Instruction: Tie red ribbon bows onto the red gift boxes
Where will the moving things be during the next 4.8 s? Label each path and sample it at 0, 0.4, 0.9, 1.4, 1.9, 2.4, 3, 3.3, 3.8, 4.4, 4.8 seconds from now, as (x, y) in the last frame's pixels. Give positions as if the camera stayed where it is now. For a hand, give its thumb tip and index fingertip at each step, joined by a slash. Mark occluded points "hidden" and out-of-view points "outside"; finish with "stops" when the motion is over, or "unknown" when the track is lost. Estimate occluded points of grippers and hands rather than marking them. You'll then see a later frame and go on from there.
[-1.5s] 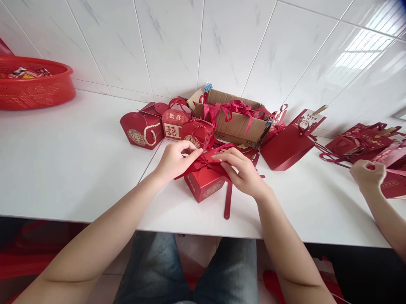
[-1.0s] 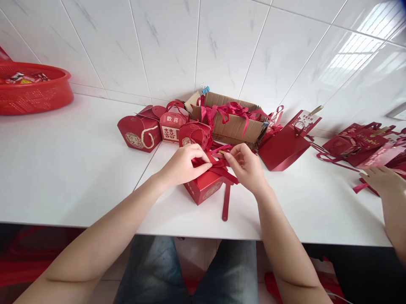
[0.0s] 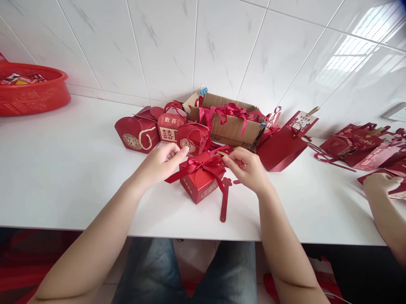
left hand: (189, 151)/(180, 162) (193, 183)/(179, 196) (202, 201)/(189, 220) (197, 160)/(195, 162) (198, 158)/(194, 162) (197, 158)/(194, 163) (194, 157)/(190, 161) (186, 165)/(193, 161) (195, 161)/(195, 157) (193, 160)/(191, 157) (195, 160)/(194, 159)
right hand: (224, 158)/(227, 168) (210, 166)/(198, 168) (212, 166)/(199, 170) (212, 168)/(197, 173) (215, 165)/(201, 163) (217, 169)/(201, 168) (217, 168)/(209, 156) (220, 168)/(215, 157) (216, 167)/(203, 164) (219, 166)/(204, 162) (216, 169)/(201, 169)

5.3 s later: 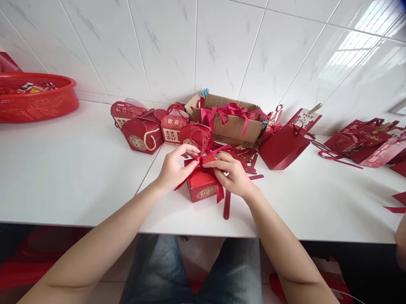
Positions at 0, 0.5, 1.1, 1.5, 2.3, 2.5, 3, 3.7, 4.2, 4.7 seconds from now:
red gift box with gold emblem: (202, 180) (202, 181) (203, 181) (202, 181) (202, 179) (204, 179) (202, 181) (231, 152) (278, 151) (287, 149)
red satin ribbon bow: (200, 165) (201, 164) (201, 164) (200, 164) (203, 166) (205, 165) (205, 168) (229, 132) (282, 147) (294, 144)
dark red paper gift bag: (284, 147) (284, 147) (284, 147) (284, 147) (284, 147) (284, 147) (284, 147) (284, 147) (307, 144) (320, 146)
left hand: (197, 160)/(198, 154) (194, 158)/(192, 160) (191, 157)/(192, 159) (190, 156)/(191, 159) (197, 159)/(200, 153) (196, 161)/(200, 156) (184, 152)/(192, 158) (182, 150)/(187, 157) (185, 153)/(188, 157) (192, 152)/(184, 147)
right hand: (217, 168)/(202, 168) (218, 170)/(201, 168) (218, 170)/(201, 167) (218, 169)/(200, 166) (221, 169)/(211, 155) (224, 168)/(214, 152) (229, 180)/(216, 147) (235, 159)/(241, 133) (267, 155)/(295, 155) (273, 157)/(284, 155)

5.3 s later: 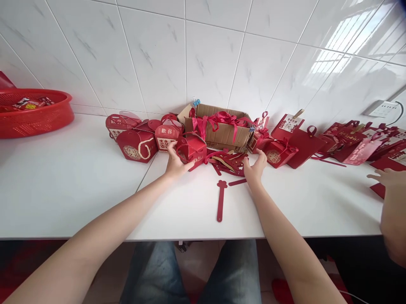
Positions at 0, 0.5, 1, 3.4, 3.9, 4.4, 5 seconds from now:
red gift box with cord handle: (192, 150) (196, 170) (201, 168) (188, 170) (183, 174) (186, 176) (188, 178)
long red satin ribbon: hidden hidden hidden hidden (224, 187) (221, 191) (217, 192)
left hand: (194, 162)/(178, 142) (185, 174)/(191, 152) (175, 159)/(178, 172) (193, 167)/(186, 154) (182, 167)/(185, 154) (190, 170)/(194, 164) (193, 162)/(197, 164)
right hand: (247, 158)/(254, 150) (215, 175)/(210, 163) (222, 165)/(224, 167) unknown

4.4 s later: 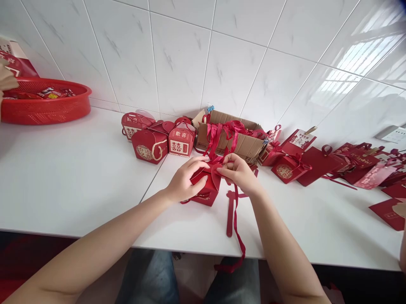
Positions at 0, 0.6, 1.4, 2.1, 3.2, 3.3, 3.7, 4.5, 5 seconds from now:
red gift box with cord handle: (205, 184) (206, 186) (214, 187) (216, 192) (210, 195) (209, 196) (207, 196) (208, 199) (207, 186)
long red satin ribbon: (236, 203) (232, 203) (227, 178) (222, 187) (225, 192) (225, 194) (223, 194) (209, 182) (204, 179)
left hand: (205, 177)/(210, 171) (209, 169)/(212, 171) (215, 131)/(212, 133) (219, 162)/(220, 160) (208, 165)/(209, 169) (209, 164)/(208, 171) (203, 160)/(200, 166) (160, 134)/(163, 139) (176, 142)/(168, 137)
right hand: (216, 167)/(226, 165) (215, 167)/(223, 166) (239, 153)/(223, 161) (229, 162)/(225, 170) (213, 168)/(214, 174) (212, 169)/(213, 175) (221, 159)/(217, 173) (220, 190)/(214, 180) (212, 179)/(213, 173)

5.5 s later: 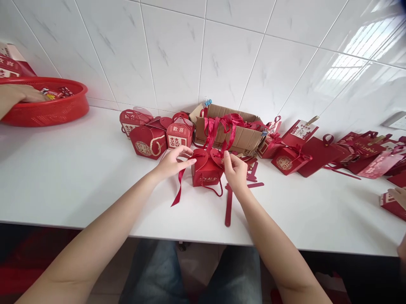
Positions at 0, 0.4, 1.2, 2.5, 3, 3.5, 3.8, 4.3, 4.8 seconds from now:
red gift box with cord handle: (207, 168) (206, 167) (205, 170) (196, 176) (196, 176) (196, 176) (196, 176) (197, 178) (200, 176)
long red satin ribbon: (200, 158) (198, 155) (190, 160) (200, 152) (200, 154) (201, 155) (201, 155) (206, 144) (209, 139)
left hand: (196, 159)/(193, 155) (187, 176)/(186, 170) (158, 185)/(158, 183) unknown
right hand: (225, 153)/(223, 168) (223, 152)/(217, 160) (217, 161)/(211, 158) (245, 108)/(245, 110) (220, 165)/(220, 182) (237, 165)/(240, 162) (257, 138)/(260, 139) (240, 81)/(238, 85) (240, 69)/(238, 75)

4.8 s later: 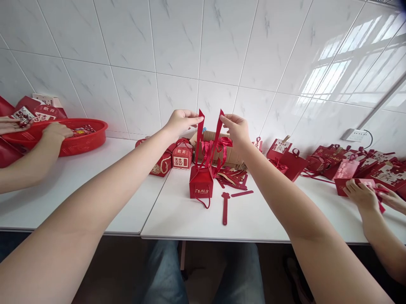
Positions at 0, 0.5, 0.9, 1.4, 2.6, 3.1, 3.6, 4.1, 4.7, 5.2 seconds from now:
red gift box with cord handle: (201, 182) (204, 182) (206, 185) stops
long red satin ribbon: (206, 156) (209, 153) (211, 153) (214, 146) (213, 143) (213, 143) (213, 147) (214, 154) (217, 153) (209, 179)
left hand: (205, 119)/(202, 120) (210, 117)/(208, 118) (212, 116)/(209, 116) (222, 119)/(220, 117) (220, 122)/(218, 115) (216, 119)/(211, 115) (217, 132)/(212, 131) (212, 148)/(212, 148) (223, 137)/(221, 141) (177, 173)/(172, 176)
right hand: (221, 117)/(220, 119) (217, 115)/(218, 119) (220, 118)/(220, 120) (219, 120)/(220, 121) (213, 124)/(215, 131) (211, 123)/(211, 133) (215, 127)/(210, 135) (213, 139)/(222, 146) (226, 144)/(219, 149) (256, 188)/(255, 196)

